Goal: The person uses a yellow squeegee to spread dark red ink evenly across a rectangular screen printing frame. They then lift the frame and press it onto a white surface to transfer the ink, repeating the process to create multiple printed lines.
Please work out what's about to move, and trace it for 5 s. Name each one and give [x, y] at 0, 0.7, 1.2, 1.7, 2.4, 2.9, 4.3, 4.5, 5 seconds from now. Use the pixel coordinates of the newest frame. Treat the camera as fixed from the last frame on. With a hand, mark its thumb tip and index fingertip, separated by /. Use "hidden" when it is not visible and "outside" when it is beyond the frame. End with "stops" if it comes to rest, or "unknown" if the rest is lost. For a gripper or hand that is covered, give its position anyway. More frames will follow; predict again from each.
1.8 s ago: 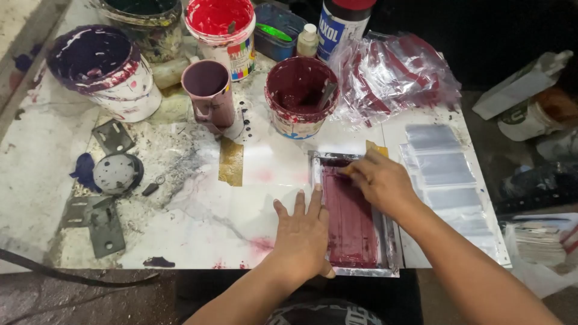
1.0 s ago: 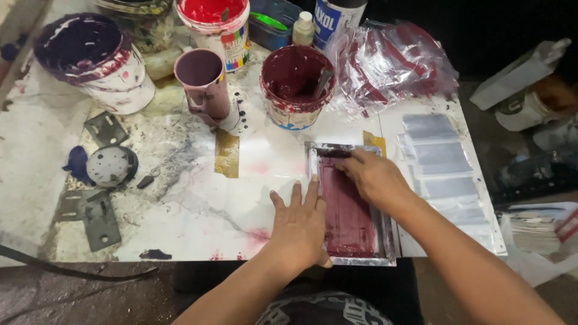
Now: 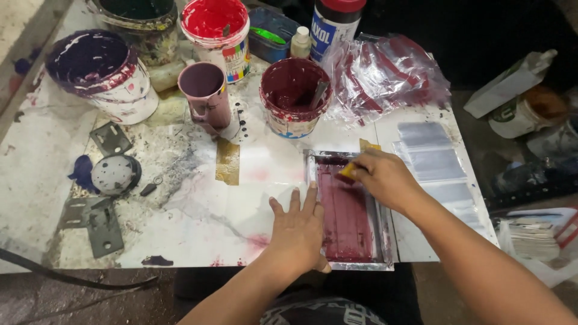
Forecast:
yellow squeegee: [349, 172] [343, 162] [346, 249] [356, 260] [307, 258] stops
left hand: [328, 271]/[317, 207] [329, 271]/[317, 207] [327, 270]/[317, 209] [327, 270]/[317, 205] [327, 221]/[316, 203] [318, 212]/[315, 209] [313, 210]/[306, 223] [312, 210]/[306, 221] [304, 208]/[297, 218]
right hand: [355, 169]/[353, 174] [347, 162]/[341, 162] [352, 258]/[347, 249] [356, 276]/[358, 248] [389, 200]/[394, 212] [390, 203]/[394, 212] stops

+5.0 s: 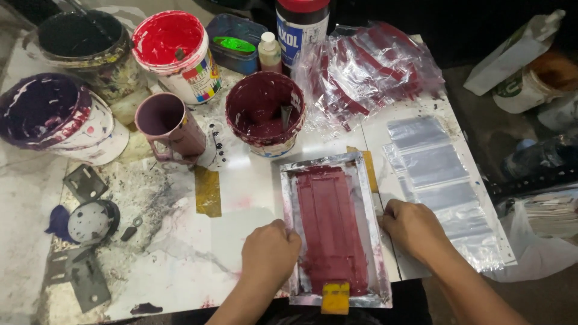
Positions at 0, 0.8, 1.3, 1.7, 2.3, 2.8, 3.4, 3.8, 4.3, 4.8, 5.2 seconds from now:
metal screen printing frame: [331, 228] [280, 240] [288, 237] stops
left hand: [289, 235]/[285, 245] [236, 248]/[233, 257] [247, 244]/[241, 260] [250, 242]/[245, 254] [253, 244]/[249, 253] [253, 250]/[249, 256] stops
right hand: [383, 217]/[390, 227] [381, 237]/[381, 236] [340, 300]/[338, 290] [340, 303]/[340, 288] [341, 303]/[340, 283] stops

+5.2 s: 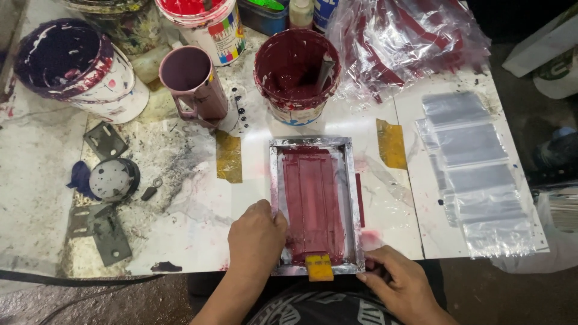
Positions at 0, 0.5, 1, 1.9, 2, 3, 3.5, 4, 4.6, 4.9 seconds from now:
metal screen printing frame: [314, 205] [314, 205] [313, 206] [313, 206] [312, 206] [305, 211] [304, 213] [307, 210] stops
yellow squeegee: [319, 267] [319, 267] [319, 267] [319, 267] [319, 267] [319, 267] [307, 205] [297, 151] [307, 250] [311, 247]
left hand: [275, 217]/[269, 222] [273, 216]/[268, 224] [274, 216]/[267, 224] [275, 215]/[268, 225] [276, 216]/[265, 196] [282, 285]/[272, 192] [285, 285]/[270, 192] [285, 280]/[273, 189] stops
right hand: [362, 275]/[360, 256] [360, 275]/[358, 255] [360, 274]/[358, 256] [360, 276]/[358, 247] [357, 271]/[356, 248] [348, 264]/[356, 259] [321, 217]/[325, 216] [301, 154]/[307, 151] [313, 251]/[314, 250] [312, 244]/[319, 252]

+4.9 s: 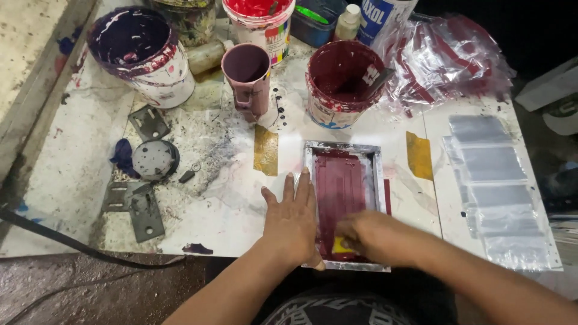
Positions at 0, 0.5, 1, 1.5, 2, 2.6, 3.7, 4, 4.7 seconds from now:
yellow squeegee: [342, 245] [347, 164] [345, 167] [350, 165] [348, 170] [340, 167] [338, 157] [341, 226] [341, 164]
right hand: [345, 241]/[352, 249] [353, 164]/[352, 145] [344, 168]/[347, 161] [347, 166]/[353, 159] [345, 174]/[351, 166] [341, 167]/[339, 159] [343, 159]/[344, 157] [359, 240]/[342, 222] [343, 168]/[344, 163]

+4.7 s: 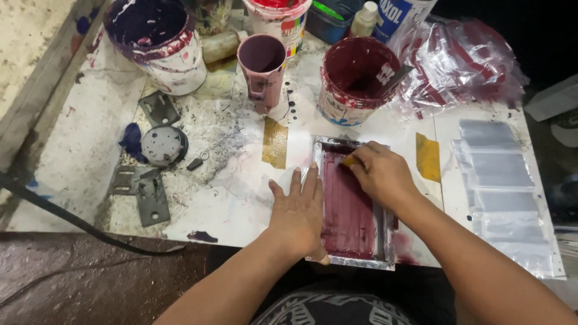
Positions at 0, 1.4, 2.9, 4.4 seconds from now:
yellow squeegee: [350, 161] [344, 254] [355, 151] [349, 258]
right hand: [351, 165]/[353, 160] [347, 253]/[362, 260] [358, 155]/[357, 142] [357, 283]/[359, 255]

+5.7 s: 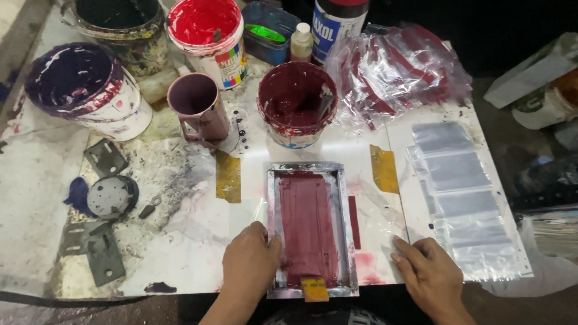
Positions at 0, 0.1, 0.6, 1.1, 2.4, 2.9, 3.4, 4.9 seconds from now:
metal screen printing frame: [309, 228] [310, 228] [310, 230] [263, 227] [257, 229] [251, 230] [228, 232] [218, 243]
clear plastic bag with red printed stripes: [357, 222] [357, 222] [357, 222] [357, 222] [357, 222] [325, 227] stops
left hand: [274, 239]/[264, 250] [272, 239]/[263, 250] [269, 239]/[262, 251] [223, 245]/[220, 251] [218, 245]/[210, 252] [211, 247]/[205, 252] [187, 252]/[179, 263] [176, 264]/[169, 273]
right hand: [397, 255]/[397, 239] [397, 254]/[397, 239] [398, 253]/[398, 238] [397, 251]/[399, 238] [310, 313]/[307, 277] [341, 277]/[343, 252] [318, 240]/[315, 217] [274, 243]/[268, 229]

